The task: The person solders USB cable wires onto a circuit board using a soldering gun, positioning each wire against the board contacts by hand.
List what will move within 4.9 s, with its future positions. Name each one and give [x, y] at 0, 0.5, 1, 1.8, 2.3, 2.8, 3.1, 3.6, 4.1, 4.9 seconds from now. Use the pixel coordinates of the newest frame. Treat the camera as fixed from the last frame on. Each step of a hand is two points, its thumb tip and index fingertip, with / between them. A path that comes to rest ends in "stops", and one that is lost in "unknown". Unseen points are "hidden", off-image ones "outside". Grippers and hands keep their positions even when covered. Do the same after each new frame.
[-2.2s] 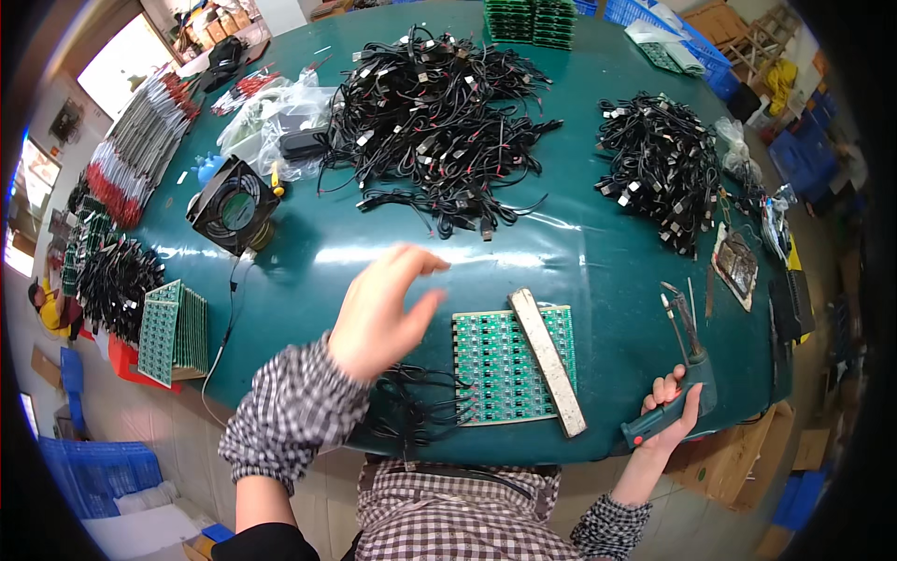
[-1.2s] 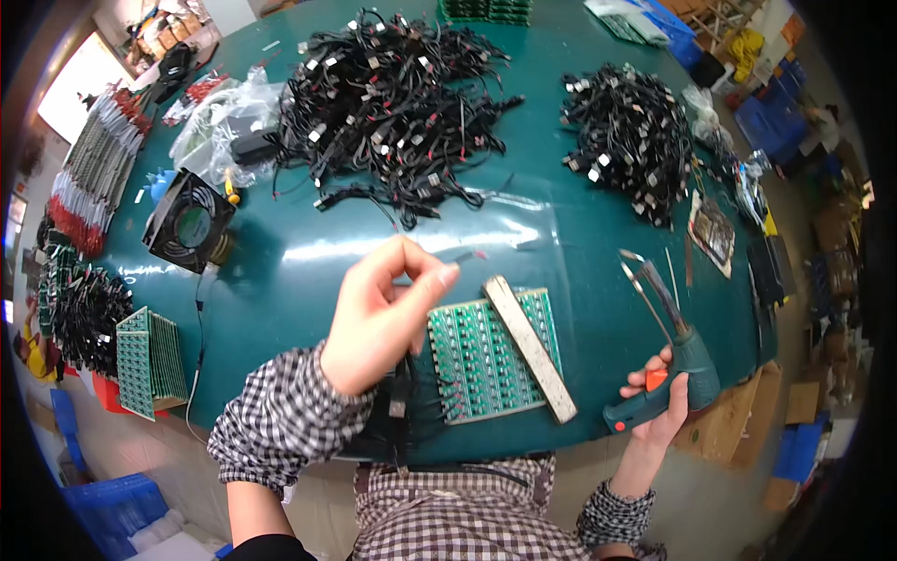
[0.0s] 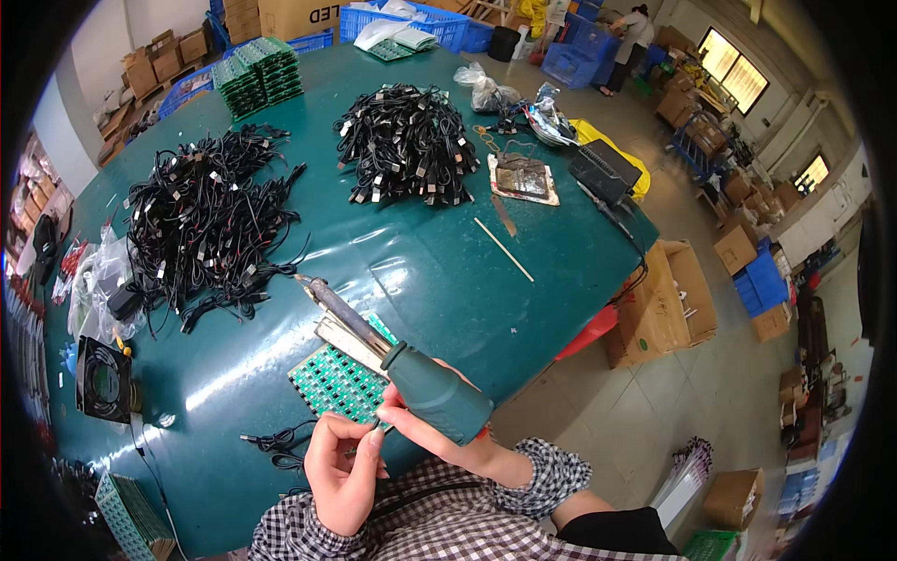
green soldering gun: [408, 367] [433, 364] [460, 358] [428, 358] [451, 376] [462, 365] [467, 364] [475, 370] [482, 375] [485, 394]
black USB cable: [352, 452] [364, 447] [390, 441] [387, 470] [384, 477] [239, 434] [253, 443] [261, 433] [257, 431] [256, 425]
left hand: [376, 434]/[367, 436] [377, 429]/[378, 436] [379, 425]/[388, 429] [416, 450]/[406, 447] [406, 459]/[396, 453] [308, 417]/[304, 415] [323, 425]/[316, 420] [329, 416]/[324, 413] stops
right hand: [387, 413]/[391, 384] [396, 412]/[405, 394] [407, 409]/[416, 385] [421, 421]/[418, 386] [422, 446]/[431, 400] [441, 429]/[446, 381] [448, 423]/[451, 380] [462, 415]/[460, 386] [469, 411]/[468, 388] [473, 431]/[466, 406]

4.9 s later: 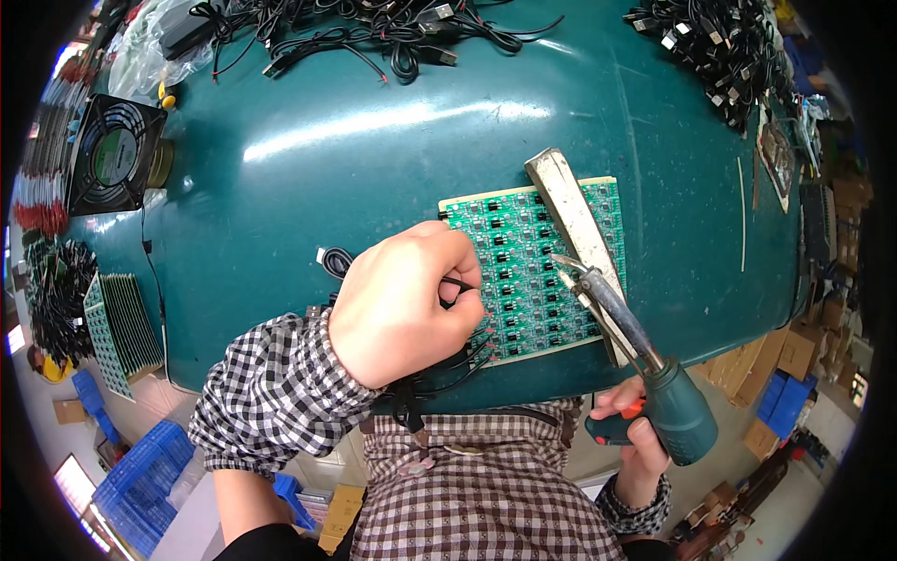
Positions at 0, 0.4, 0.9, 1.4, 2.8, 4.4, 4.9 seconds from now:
green soldering gun: [667, 384] [648, 394] [629, 399] [620, 404] [629, 398] [619, 408] [616, 408]
black USB cable: [338, 264] [341, 246] [341, 240] [341, 238] [340, 239] [334, 291] [334, 292]
right hand: [634, 423]/[630, 370] [615, 435]/[620, 388] [585, 441]/[606, 391] [570, 450]/[600, 391] [576, 446]/[605, 394] [569, 454]/[599, 401] [568, 456]/[599, 399]

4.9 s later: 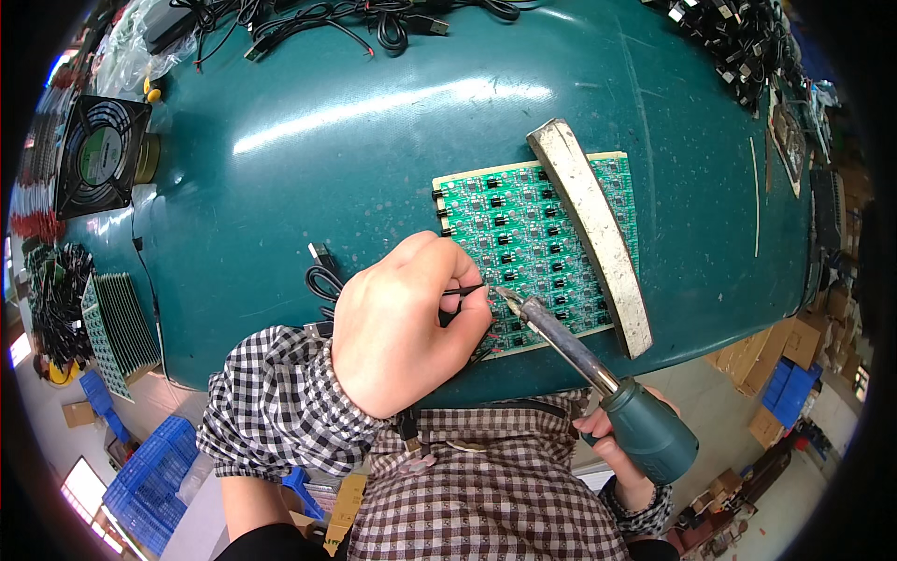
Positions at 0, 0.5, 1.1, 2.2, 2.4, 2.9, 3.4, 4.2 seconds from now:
green soldering gun: [626, 401] [631, 403] [737, 325] [757, 281] [762, 283] [761, 279] [767, 294] [708, 295]
black USB cable: [325, 282] [325, 283] [319, 285] [348, 331] stops
black USB cable: hidden hidden hidden outside [341, 68] [363, 180] [375, 220] [592, 380]
left hand: [469, 295]/[463, 287] [472, 295]/[464, 287] [465, 299]/[450, 276] outside [304, 108]/[301, 85] [359, 187]/[365, 153] [368, 167]/[385, 146] [577, 394]/[579, 379]
right hand: [576, 451]/[608, 391] [581, 449]/[610, 397] [737, 358]/[703, 315] [756, 293]/[738, 268] [759, 296]/[742, 271] [760, 291]/[742, 266] [761, 316]/[744, 278] [614, 367]/[664, 285]

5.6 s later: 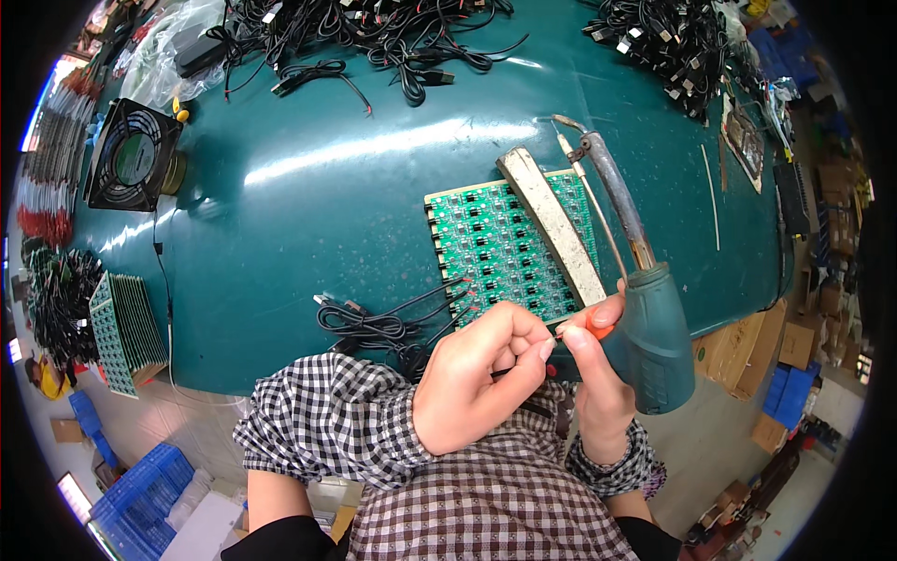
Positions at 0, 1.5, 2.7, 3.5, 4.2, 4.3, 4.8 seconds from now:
green soldering gun: [650, 290] [628, 272] [611, 283] [618, 303] [647, 291] [647, 298] [653, 326]
black USB cable: [505, 370] [493, 370] [476, 373] [483, 379] [434, 268] [435, 269] [444, 264]
left hand: [543, 353]/[538, 346] [538, 365]/[537, 357] [520, 370]/[513, 360] [523, 380]/[518, 369] [453, 267]/[443, 261] [455, 268]/[442, 261] [456, 266]/[445, 255]
right hand: [568, 338]/[603, 279] [572, 342]/[592, 274] [544, 359]/[573, 285] [543, 365]/[574, 306] [609, 342]/[621, 283] [618, 348]/[624, 292] [632, 363]/[624, 314]

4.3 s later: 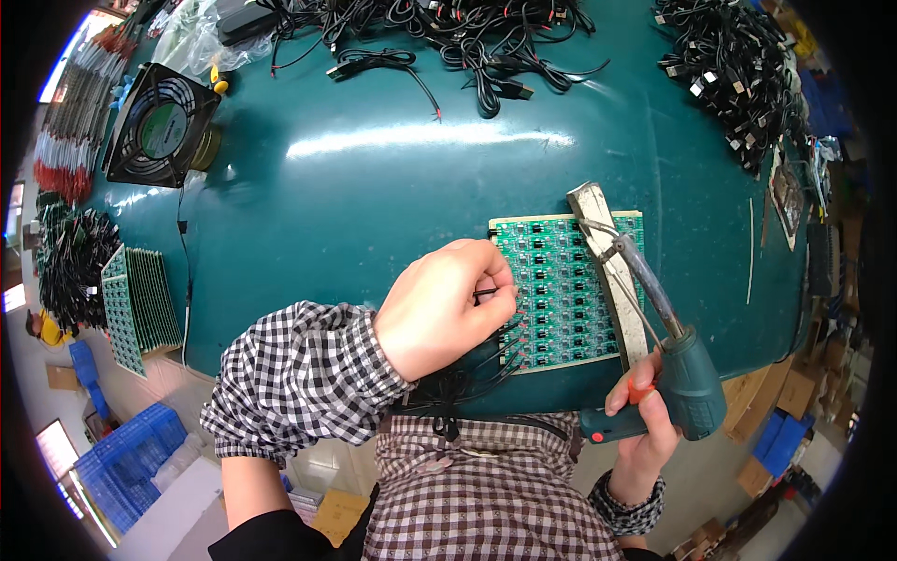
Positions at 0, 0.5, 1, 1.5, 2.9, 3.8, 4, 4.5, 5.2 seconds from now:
green soldering gun: [683, 351] [682, 378] [669, 393] [647, 402] [636, 403] [632, 404] [639, 407] [650, 403] [640, 414]
right hand: [649, 395]/[661, 340] [659, 411]/[656, 360] [642, 430]/[635, 392] [607, 442]/[627, 389] [592, 441]/[623, 386] [587, 444]/[620, 389] [592, 445]/[627, 390] [614, 436]/[629, 384] [600, 452]/[629, 395]

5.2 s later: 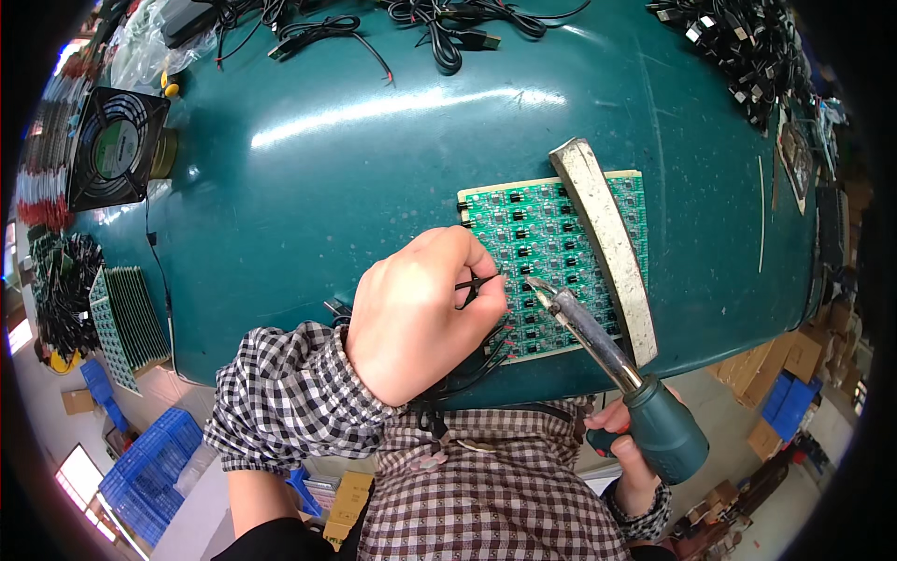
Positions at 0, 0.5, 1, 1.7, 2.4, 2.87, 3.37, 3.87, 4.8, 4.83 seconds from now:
green soldering gun: [648, 401] [644, 403] [670, 386] [641, 386] [659, 391] [668, 284] [707, 307] [678, 287] [670, 319] [670, 319]
black USB cable: [469, 286] [469, 281] [485, 275] [468, 275] [437, 279] [457, 400] [585, 371] [567, 362] [504, 402] [505, 400]
left hand: [489, 283]/[477, 275] [491, 280]/[475, 275] [472, 279]/[472, 272] [481, 277]/[478, 268] [470, 275]/[464, 269] [501, 401]/[502, 384] [586, 391]/[568, 370] [598, 416]/[585, 402] [561, 398]/[556, 387] [561, 397]/[557, 383]
right hand: [603, 445]/[635, 379] [594, 446]/[631, 381] [643, 424]/[629, 405] [593, 436]/[625, 368] [608, 439]/[633, 373] [574, 381]/[602, 318] [620, 356]/[632, 333] [628, 376]/[628, 339] [587, 386]/[613, 350] [584, 388]/[610, 353]

